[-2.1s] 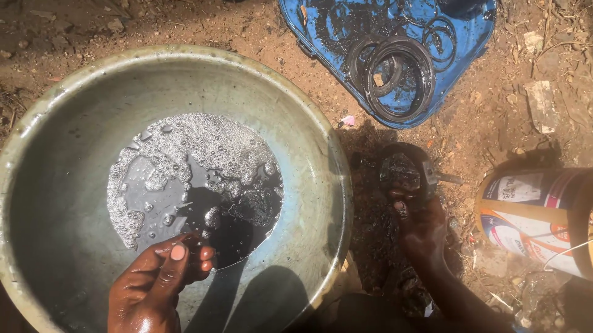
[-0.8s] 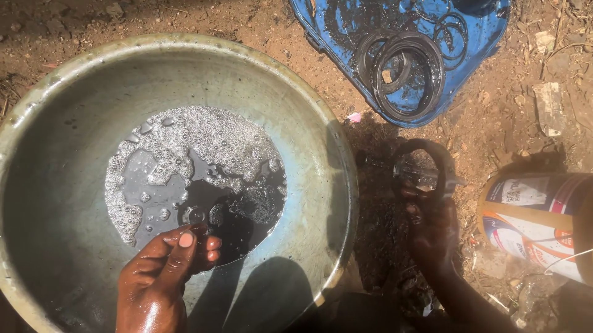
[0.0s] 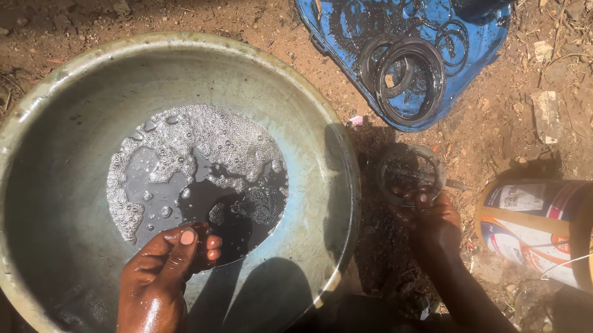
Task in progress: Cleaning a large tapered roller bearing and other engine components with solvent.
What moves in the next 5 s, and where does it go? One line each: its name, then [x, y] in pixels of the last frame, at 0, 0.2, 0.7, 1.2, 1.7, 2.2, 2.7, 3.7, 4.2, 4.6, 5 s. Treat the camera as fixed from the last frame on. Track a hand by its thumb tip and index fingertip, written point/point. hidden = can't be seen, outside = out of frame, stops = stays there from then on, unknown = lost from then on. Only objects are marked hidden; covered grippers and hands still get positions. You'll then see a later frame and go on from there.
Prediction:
threaded metal ring nut: [410, 176] [409, 176] [550, 163] [455, 148] [395, 188] [468, 179] [439, 156] [397, 180] [404, 178] [401, 173] [401, 164]
right hand: [413, 197]/[408, 192] [431, 188]/[415, 187] [494, 197]/[505, 187] [446, 174]/[455, 168] [394, 217]/[390, 203] [436, 197]/[452, 183] [434, 183]/[432, 174] [406, 201]/[426, 173] [399, 213]/[402, 197] [405, 196]/[407, 177] [409, 183]/[401, 180]

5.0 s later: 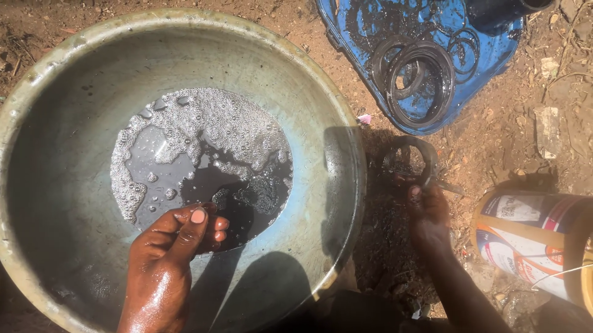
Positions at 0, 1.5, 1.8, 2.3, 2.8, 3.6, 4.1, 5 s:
threaded metal ring nut: [410, 164] [505, 145] [409, 172] [546, 144] [421, 164] [448, 144] [407, 167] [463, 167]
right hand: [417, 184]/[408, 180] [499, 175]/[522, 158] [424, 191]/[420, 190] [510, 187]/[512, 180] [431, 182]/[418, 178] [474, 165]/[466, 160] [405, 195]/[397, 190] [536, 167]/[490, 171]

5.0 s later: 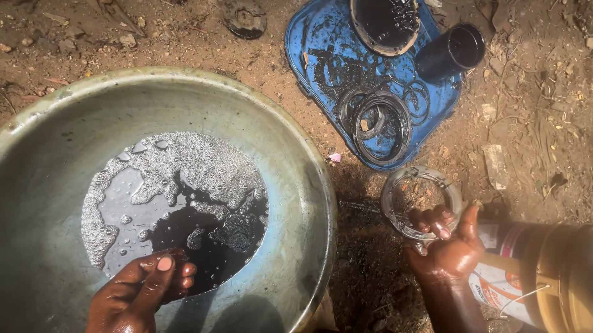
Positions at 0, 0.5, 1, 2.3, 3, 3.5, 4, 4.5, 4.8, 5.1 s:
threaded metal ring nut: [422, 203] [468, 204] [382, 198] [557, 194] [437, 200] [418, 204] [430, 198] [284, 213] [223, 275] [182, 255]
left hand: [166, 260]/[178, 262] [166, 258]/[178, 258] [163, 261]/[178, 259] [163, 261]/[177, 258] [160, 262]/[176, 261] [157, 263]/[174, 260] [159, 268]/[173, 265] [215, 279]/[202, 240] [187, 289]/[191, 248] [167, 268]/[165, 252]
right hand: [480, 202]/[444, 206] [395, 224]/[392, 218] [403, 217]/[388, 214] [535, 227]/[504, 202] [490, 211]/[460, 189] [446, 215]/[429, 211] [478, 200]/[452, 226] [314, 262]/[295, 221] [254, 299]/[216, 243] [265, 261]/[247, 203]

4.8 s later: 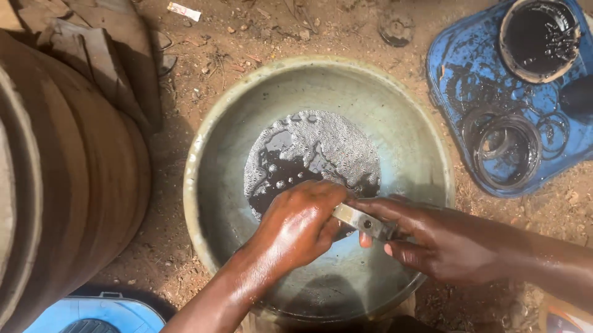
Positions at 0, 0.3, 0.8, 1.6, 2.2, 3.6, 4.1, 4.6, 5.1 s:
threaded metal ring nut: [361, 221] [331, 197] [282, 191] [266, 173] [290, 162] [280, 170] [286, 168] [272, 165] [279, 167]
dark steel wool scrubber: hidden hidden hidden [303, 173] [318, 175] [314, 173] [317, 202] [300, 183] [320, 186]
left hand: [335, 220]/[351, 189] [319, 202]/[319, 191] [273, 186]/[275, 192] [268, 165]/[270, 159] [305, 160]/[295, 147] [288, 157]/[289, 164] [298, 156]/[290, 154] [280, 147]/[290, 169] [289, 151]/[303, 173]
right hand: [381, 250]/[353, 199] [399, 221]/[386, 175] [338, 224]/[342, 197] [316, 175]/[309, 154] [304, 186]/[313, 165] [306, 185]/[315, 156] [308, 203]/[311, 198] [294, 191]/[297, 173] [311, 191]/[321, 176]

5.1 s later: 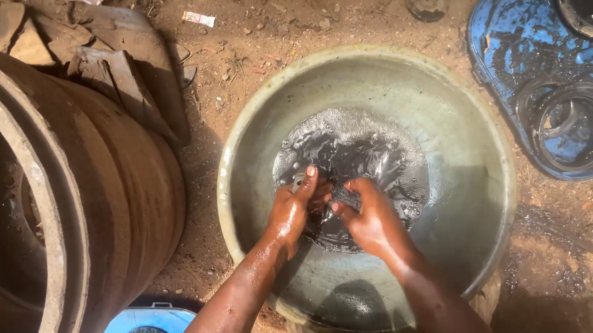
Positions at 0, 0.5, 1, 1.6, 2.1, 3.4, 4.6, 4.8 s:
threaded metal ring nut: [301, 183] [305, 186] [307, 183] [310, 192] [337, 180] [322, 187] [308, 174] [319, 176]
dark steel wool scrubber: [347, 197] [354, 190] [369, 173] [344, 202] [339, 211] [341, 146] hidden hidden
left hand: [310, 167]/[327, 186] [304, 168]/[329, 186] [303, 165]/[324, 184] [303, 168]/[315, 188] [341, 221]/[345, 195] [316, 222]/[318, 217] [282, 180]/[306, 152] [250, 160]/[313, 137]
right hand: [337, 204]/[347, 187] [349, 198]/[356, 170] [363, 191]/[363, 170] [337, 212]/[341, 193] [334, 199]/[344, 184] [341, 148]/[346, 136] [360, 229]/[348, 196] [357, 234]/[350, 206]

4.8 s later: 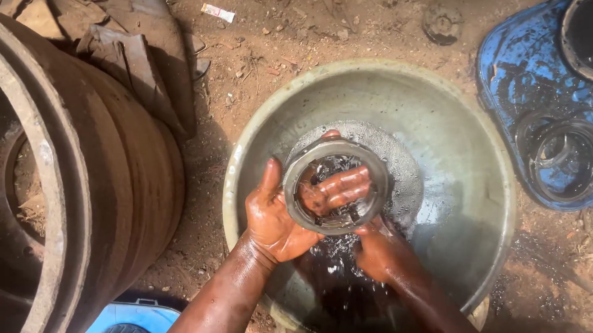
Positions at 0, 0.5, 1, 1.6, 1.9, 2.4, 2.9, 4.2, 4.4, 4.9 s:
threaded metal ring nut: [335, 186] [328, 191] [321, 193] [312, 195] [313, 198] [312, 198] [312, 205] [320, 196] [317, 199] [322, 203]
dark steel wool scrubber: hidden [350, 243] [323, 215] [375, 206] [401, 206] [357, 209] [321, 219] hidden hidden [379, 187]
left hand: [269, 163]/[332, 147] [308, 173]/[334, 146] [318, 184]/[333, 153] [317, 180]/[324, 154] [322, 183]/[324, 159] [299, 160]/[325, 169] [321, 181]/[320, 169] [324, 191]/[325, 163] [322, 192]/[323, 165] [320, 196]/[324, 165]
right hand: [355, 246]/[351, 217] [345, 253]/[340, 229] [330, 230]/[317, 209] [393, 208]/[375, 190] [406, 212]/[401, 192] [353, 217]/[356, 197] [320, 223]/[313, 217] [332, 207]/[323, 191] [322, 216]/[316, 204] [375, 201]/[389, 185]

